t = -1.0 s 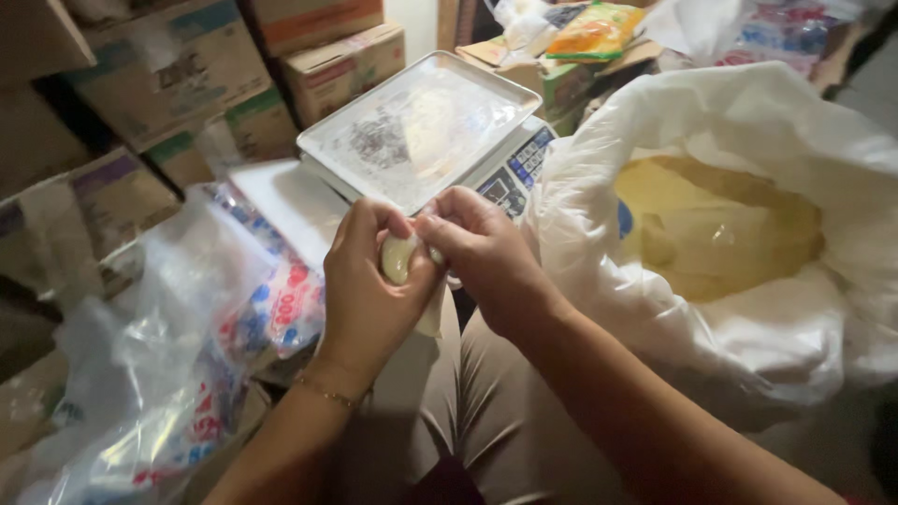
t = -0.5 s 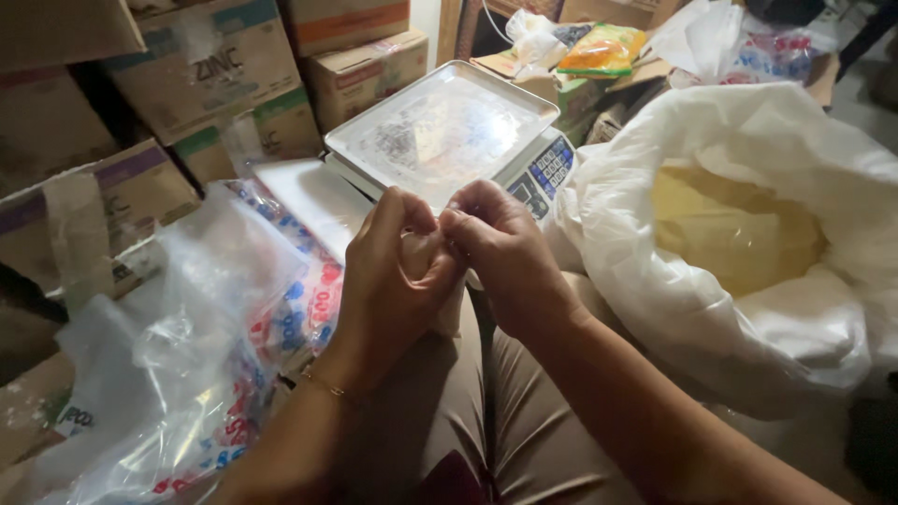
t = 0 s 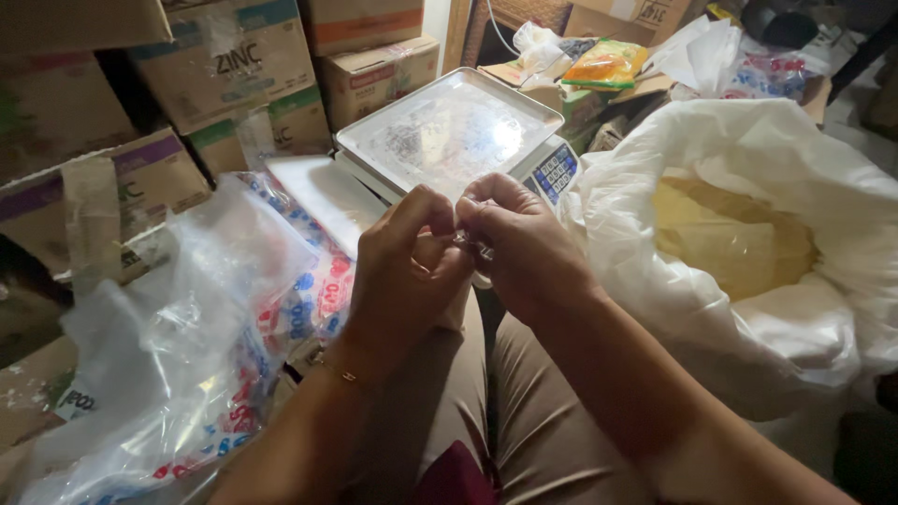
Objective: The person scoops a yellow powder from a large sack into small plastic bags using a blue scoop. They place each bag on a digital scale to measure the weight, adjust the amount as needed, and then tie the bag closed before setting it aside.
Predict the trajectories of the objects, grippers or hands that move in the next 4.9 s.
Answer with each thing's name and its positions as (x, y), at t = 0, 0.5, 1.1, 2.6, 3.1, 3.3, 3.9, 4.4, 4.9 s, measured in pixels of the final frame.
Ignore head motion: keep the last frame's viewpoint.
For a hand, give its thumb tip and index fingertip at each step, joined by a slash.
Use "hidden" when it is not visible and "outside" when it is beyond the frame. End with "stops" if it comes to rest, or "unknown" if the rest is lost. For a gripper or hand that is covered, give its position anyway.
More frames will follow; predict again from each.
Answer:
small filled bag of yellow powder: (449, 281) (469, 277) (468, 291) (888, 470) outside outside outside hidden hidden
left hand: (457, 239)/(442, 225) (465, 236)/(458, 235) (468, 234)/(475, 237) (664, 441)/(632, 440) (759, 448)/(753, 428) (811, 485)/(804, 448) (813, 481)/(814, 457) (544, 314)/(565, 289) (399, 259)/(421, 254)
right hand: (466, 200)/(469, 201) (464, 209)/(467, 216) (479, 197)/(482, 196) (767, 371)/(715, 337) (874, 473)/(812, 444) (806, 498)/(785, 489) outside (691, 354)/(681, 343) (572, 320)/(559, 315)

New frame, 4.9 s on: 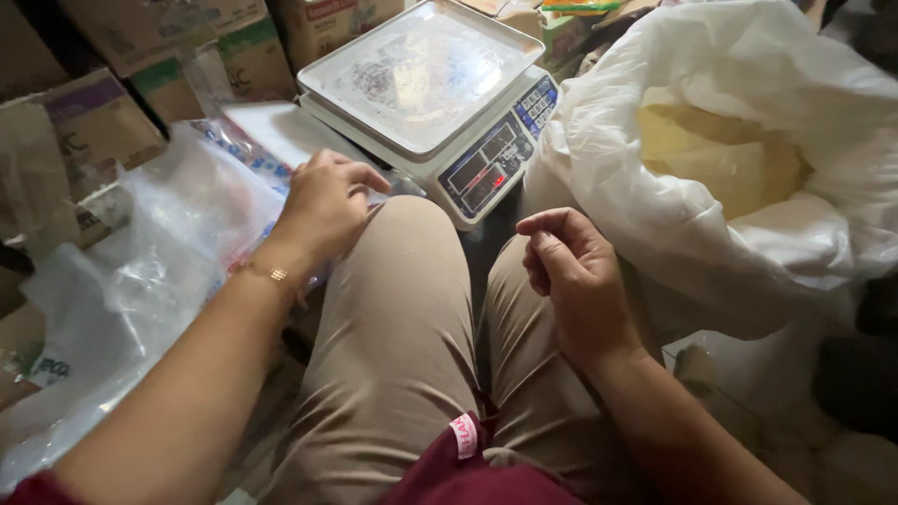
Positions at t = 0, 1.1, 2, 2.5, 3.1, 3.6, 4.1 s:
small empty clear plastic bag: hidden (369, 181) (491, 199) (506, 192) (512, 190) (505, 191) (523, 182)
clear plastic scoop: (718, 168) (718, 168) (718, 168) (718, 168) (718, 168) (687, 165) (688, 100)
left hand: (359, 194)/(383, 189) (370, 180)/(357, 194) (502, 158)/(529, 202) (475, 151)/(485, 132) (492, 179)/(520, 168) (499, 160)/(508, 159) (516, 142)/(531, 148)
right hand: (539, 235)/(525, 232) (513, 240)/(498, 235) (523, 183)/(525, 172) (547, 181)/(519, 163) (720, 188)/(726, 118) (691, 195)/(728, 138) (675, 125)/(728, 79)

